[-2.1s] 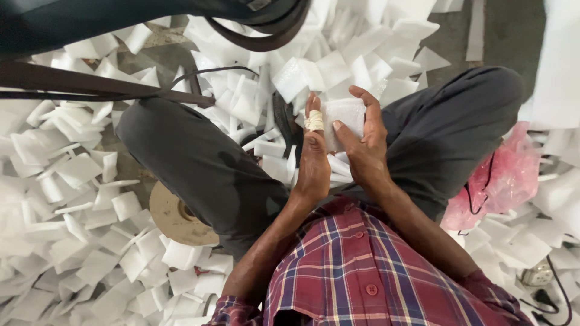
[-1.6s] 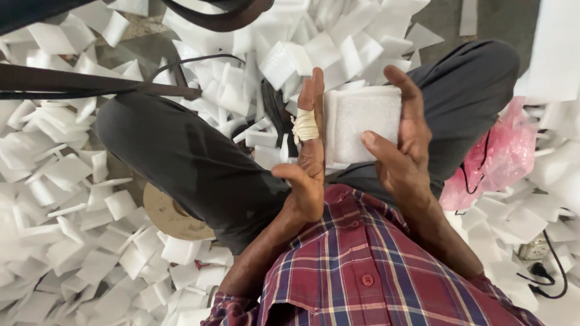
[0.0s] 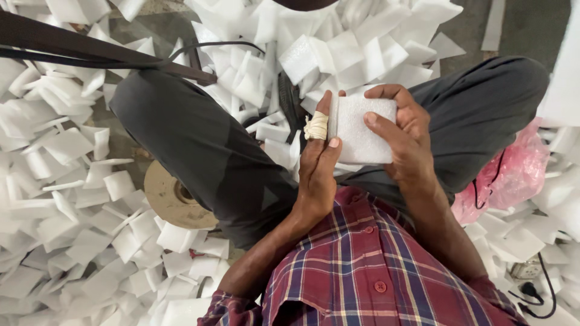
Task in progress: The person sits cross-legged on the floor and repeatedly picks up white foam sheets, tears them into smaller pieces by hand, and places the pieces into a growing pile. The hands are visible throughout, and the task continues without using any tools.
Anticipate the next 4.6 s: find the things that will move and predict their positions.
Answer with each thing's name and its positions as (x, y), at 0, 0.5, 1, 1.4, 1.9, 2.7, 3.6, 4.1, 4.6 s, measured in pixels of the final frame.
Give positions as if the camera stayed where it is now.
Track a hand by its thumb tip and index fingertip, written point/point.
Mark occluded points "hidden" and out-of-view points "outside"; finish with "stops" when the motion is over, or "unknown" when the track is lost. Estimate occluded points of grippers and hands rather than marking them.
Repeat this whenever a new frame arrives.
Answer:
white foam corner piece: (362, 129) (354, 52) (346, 73) (351, 107) (371, 118) (314, 61) (372, 62) (372, 90) (340, 28)
left hand: (335, 142)/(328, 95) (255, 66)/(300, 27) (359, 104)/(313, 49) (364, 136)/(328, 78) (379, 144)/(344, 90) (268, 93)/(297, 80) (355, 101)/(359, 78) (353, 122)/(362, 102) (322, 63)/(328, 39)
right hand: (368, 114)/(370, 94) (360, 19)/outside (348, 55)/(347, 34) (352, 94)/(352, 79) (369, 107)/(367, 87) (352, 60)/(350, 25) (397, 86)/(414, 50) (384, 104)/(404, 76) (360, 39)/outside

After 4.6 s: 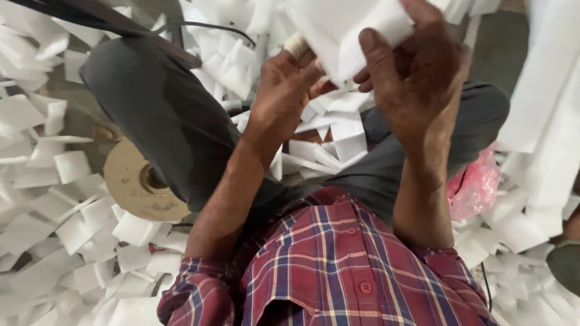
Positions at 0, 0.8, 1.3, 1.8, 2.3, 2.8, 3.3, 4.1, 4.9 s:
folded white foam piece: (329, 53) (329, 53) (311, 57) (395, 97) (388, 91) (402, 104) (400, 113) (404, 117) (385, 118)
flat white foam square: hidden hidden hidden hidden (312, 105) (340, 103) (332, 124) (319, 125) (326, 135)
left hand: (324, 64)/(331, 42) (281, 116)/(272, 98) (279, 111)/(270, 101) (314, 132)/(312, 114) (313, 130)/(303, 116) (330, 126)/(330, 104) (336, 130)/(328, 109) (325, 148)/(326, 121) (321, 141)/(317, 129)
right hand: (371, 43)/(397, 9) (415, 69)/(424, 40) (314, 67)/(317, 41) (409, 94)/(418, 74) (392, 100)/(404, 84) (388, 120)/(403, 127) (371, 133)/(391, 101) (396, 136)/(413, 96) (367, 139)/(381, 130)

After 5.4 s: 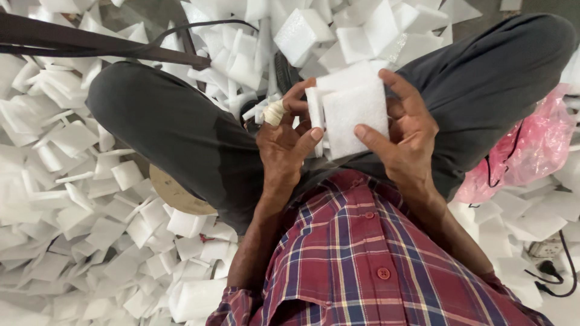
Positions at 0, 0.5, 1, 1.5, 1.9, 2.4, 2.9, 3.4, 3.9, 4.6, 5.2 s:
folded white foam piece: (355, 110) (352, 105) (341, 105) (340, 96) (340, 35) outside (336, 62) (352, 83) (363, 81) (366, 96) (353, 93)
flat white foam square: (314, 116) (318, 109) (307, 106) (306, 105) (299, 46) (304, 60) (308, 71) (318, 85) (320, 83) (328, 86) (319, 90)
left hand: (323, 128)/(309, 109) (326, 129)/(309, 88) (312, 124)/(301, 84) (265, 119)/(295, 66) (220, 74)/(284, 4) outside (262, 81)/(299, 37) (265, 113)/(305, 49) (282, 107)/(304, 51) (326, 105)/(316, 62) (317, 108)/(308, 62)
right hand: (359, 126)/(384, 73) (356, 121)/(384, 71) (338, 123)/(370, 70) (342, 108)/(366, 56) (337, 50)/outside outside (326, 73)/(349, 16) (352, 94)/(373, 39) (356, 116)/(388, 60) (365, 91)/(375, 60) (354, 81)/(360, 58)

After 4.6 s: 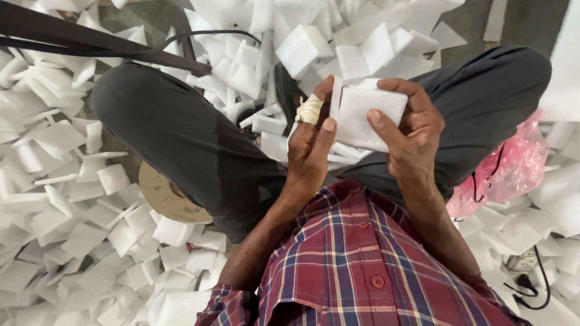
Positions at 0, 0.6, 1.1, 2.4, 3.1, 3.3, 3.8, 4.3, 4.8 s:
folded white foam piece: (372, 116) (359, 112) (361, 79) (356, 103) (351, 125) (347, 121) (325, 68) (324, 4) (395, 95)
flat white foam square: (336, 104) (327, 108) (326, 78) (332, 100) (307, 88) (300, 85) (278, 74) (266, 2) (359, 107)
left hand: (333, 122)/(327, 82) (324, 124)/(318, 81) (283, 92)/(302, 49) (352, 124)/(330, 77) (335, 131)/(330, 99) (319, 122)/(348, 114) (268, 108)/(290, 90) (273, 30)/(302, 32) (345, 100)/(362, 88)
right hand: (371, 111)/(381, 84) (361, 101)/(367, 81) (365, 63)/(362, 38) (356, 87)/(352, 73) (376, 107)/(359, 79) (363, 111)/(358, 86) (348, 56)/(352, 19) outside (464, 114)/(449, 89)

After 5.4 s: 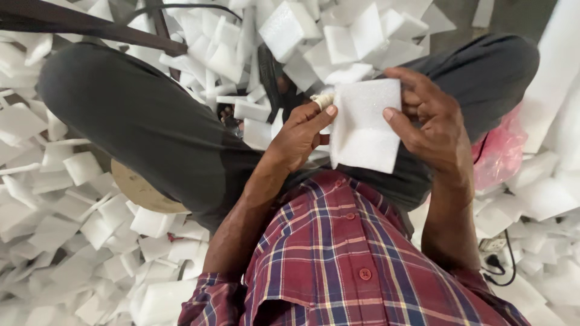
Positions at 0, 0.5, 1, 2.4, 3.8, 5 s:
folded white foam piece: (354, 38) (354, 38) (354, 38) (351, 51) (341, 64) (366, 119)
left hand: (330, 107)/(345, 105) (326, 95)/(334, 95) (320, 95)/(320, 93) (324, 70)/(321, 64) (299, 76)/(316, 62) (333, 138)/(327, 122)
right hand: (387, 111)/(391, 71) (465, 36)/(448, 17) (419, 12)/outside (381, 48)/(378, 46) (364, 72)/(360, 57) (360, 135)/(372, 119)

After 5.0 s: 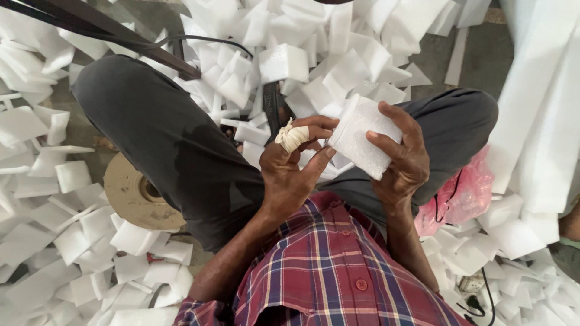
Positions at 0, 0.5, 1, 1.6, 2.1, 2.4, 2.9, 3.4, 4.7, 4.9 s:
folded white foam piece: (364, 136) (366, 133) (350, 115) (343, 40) (355, 122) (360, 129) (366, 133) (371, 129) (356, 150) (379, 132)
left hand: (334, 151)/(331, 134) (335, 150)/(332, 133) (323, 120)/(319, 106) (322, 44)/(314, 23) (334, 138)/(327, 129) (338, 149)/(331, 139) (344, 154)/(341, 142) (343, 164)/(338, 127) (343, 169)/(345, 158) (300, 120)/(294, 104)
right hand: (356, 152)/(368, 137) (361, 151)/(371, 133) (353, 121)/(355, 105) (355, 47)/(354, 24) (342, 137)/(355, 119) (342, 146)/(357, 128) (348, 152)/(363, 131) (371, 141)/(392, 118) (363, 154)/(371, 121) (386, 133)/(413, 99)

